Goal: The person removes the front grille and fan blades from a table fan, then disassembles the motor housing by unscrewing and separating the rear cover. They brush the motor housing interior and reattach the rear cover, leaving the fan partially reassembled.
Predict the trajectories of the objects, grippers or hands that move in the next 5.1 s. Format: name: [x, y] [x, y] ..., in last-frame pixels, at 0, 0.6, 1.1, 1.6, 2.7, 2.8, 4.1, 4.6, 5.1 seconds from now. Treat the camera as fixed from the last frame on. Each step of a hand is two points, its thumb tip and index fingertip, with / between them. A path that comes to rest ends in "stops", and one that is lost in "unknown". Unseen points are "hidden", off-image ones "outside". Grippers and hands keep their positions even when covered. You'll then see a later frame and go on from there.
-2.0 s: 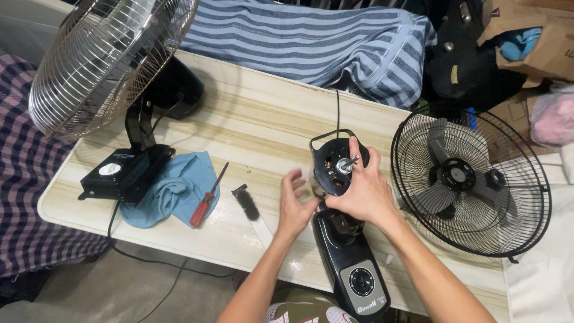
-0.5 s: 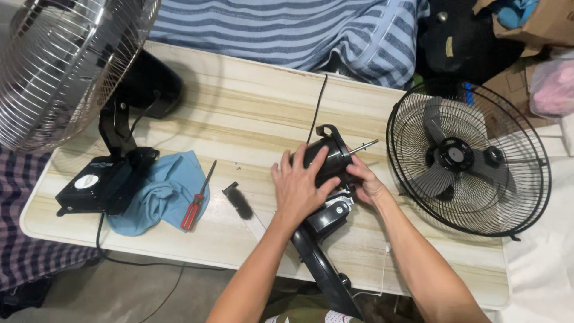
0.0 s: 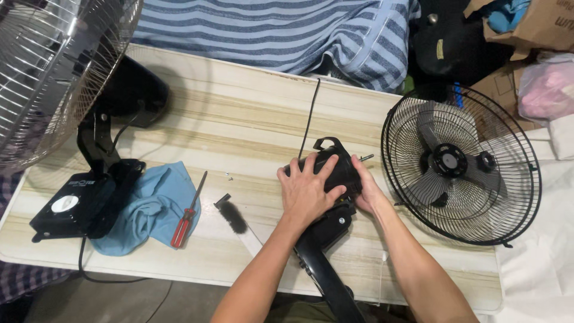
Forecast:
left hand: [344, 190]/[335, 156] [345, 189]/[336, 154] [346, 186]/[335, 152] [346, 194]/[329, 147] [352, 193]/[327, 148] [352, 192]/[327, 146] [331, 186]/[304, 161] [303, 173]/[289, 160] [288, 173]/[290, 159]
right hand: [358, 158]/[338, 164] [357, 161]/[341, 162] [354, 162]/[340, 164] [351, 163]/[339, 162] [349, 162]/[335, 162] [349, 163]/[334, 163] [363, 163]/[337, 168] [346, 183]/[343, 148] [317, 198]/[342, 140]

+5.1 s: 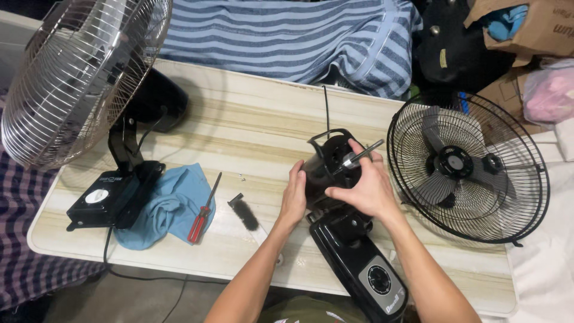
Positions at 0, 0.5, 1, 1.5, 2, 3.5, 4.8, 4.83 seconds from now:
black fan motor with stand: [343, 214] [347, 218] [345, 220] [346, 218] [343, 221] [359, 224] stops
white-handled brush with black bristles: [254, 227] [254, 227] [254, 227] [254, 227] [254, 227] [262, 234] [271, 224] [271, 224]
small black plastic knob pin: [235, 199] [235, 199] [235, 199] [235, 199] [235, 199] [255, 195] [281, 231] [281, 231]
left hand: [301, 172]/[303, 160] [303, 175]/[302, 162] [312, 189]/[300, 168] [315, 190]/[304, 169] [282, 179]/[276, 171] [257, 203]/[248, 192] [233, 206]/[232, 203] [231, 205]/[230, 201]
right hand: [328, 194]/[352, 139] [341, 194]/[341, 167] [352, 182]/[342, 169] [354, 179]/[336, 177] [352, 183]/[335, 181] [377, 186]/[359, 179] [382, 185]/[367, 175] [384, 185]/[369, 175]

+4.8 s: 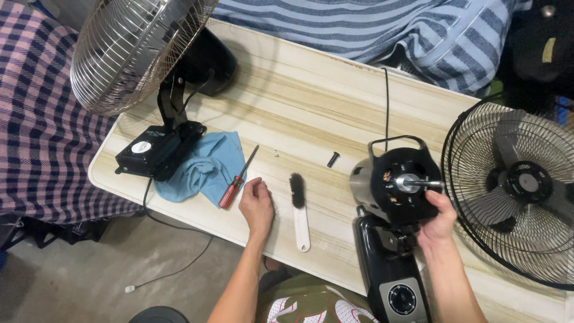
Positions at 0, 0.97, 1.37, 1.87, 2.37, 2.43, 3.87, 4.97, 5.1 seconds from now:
red-handled screwdriver: [238, 180] [238, 180] [238, 180] [259, 189] [263, 193] stops
small silver screw: [276, 154] [276, 154] [276, 154] [276, 154] [276, 154] [276, 154] [317, 156] [430, 180] [430, 181]
left hand: [261, 184]/[260, 180] [287, 162]/[290, 154] [285, 186]/[279, 180] [262, 197]/[253, 192] [192, 170]/[192, 168] [182, 168]/[185, 165] [309, 155]/[307, 150] [401, 180]/[399, 175] [401, 179]/[396, 176]

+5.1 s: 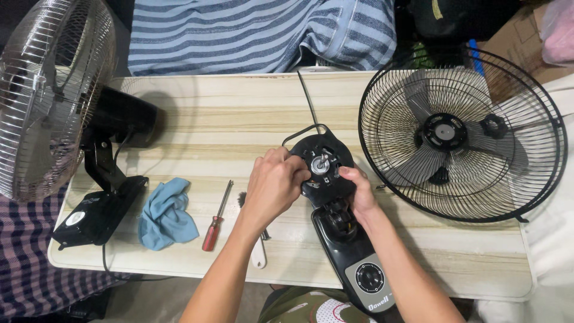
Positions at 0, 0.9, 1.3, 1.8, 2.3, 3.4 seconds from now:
left hand: [307, 172]/[303, 171] [311, 176]/[310, 171] [308, 174]/[306, 170] [268, 202]/[268, 201] [243, 197]/[243, 192] [311, 208]/[287, 163]
right hand: [344, 170]/[331, 164] [345, 168]/[330, 165] [346, 166]/[330, 165] [354, 164]/[337, 160] [329, 210]/[348, 170] [312, 210]/[363, 164]

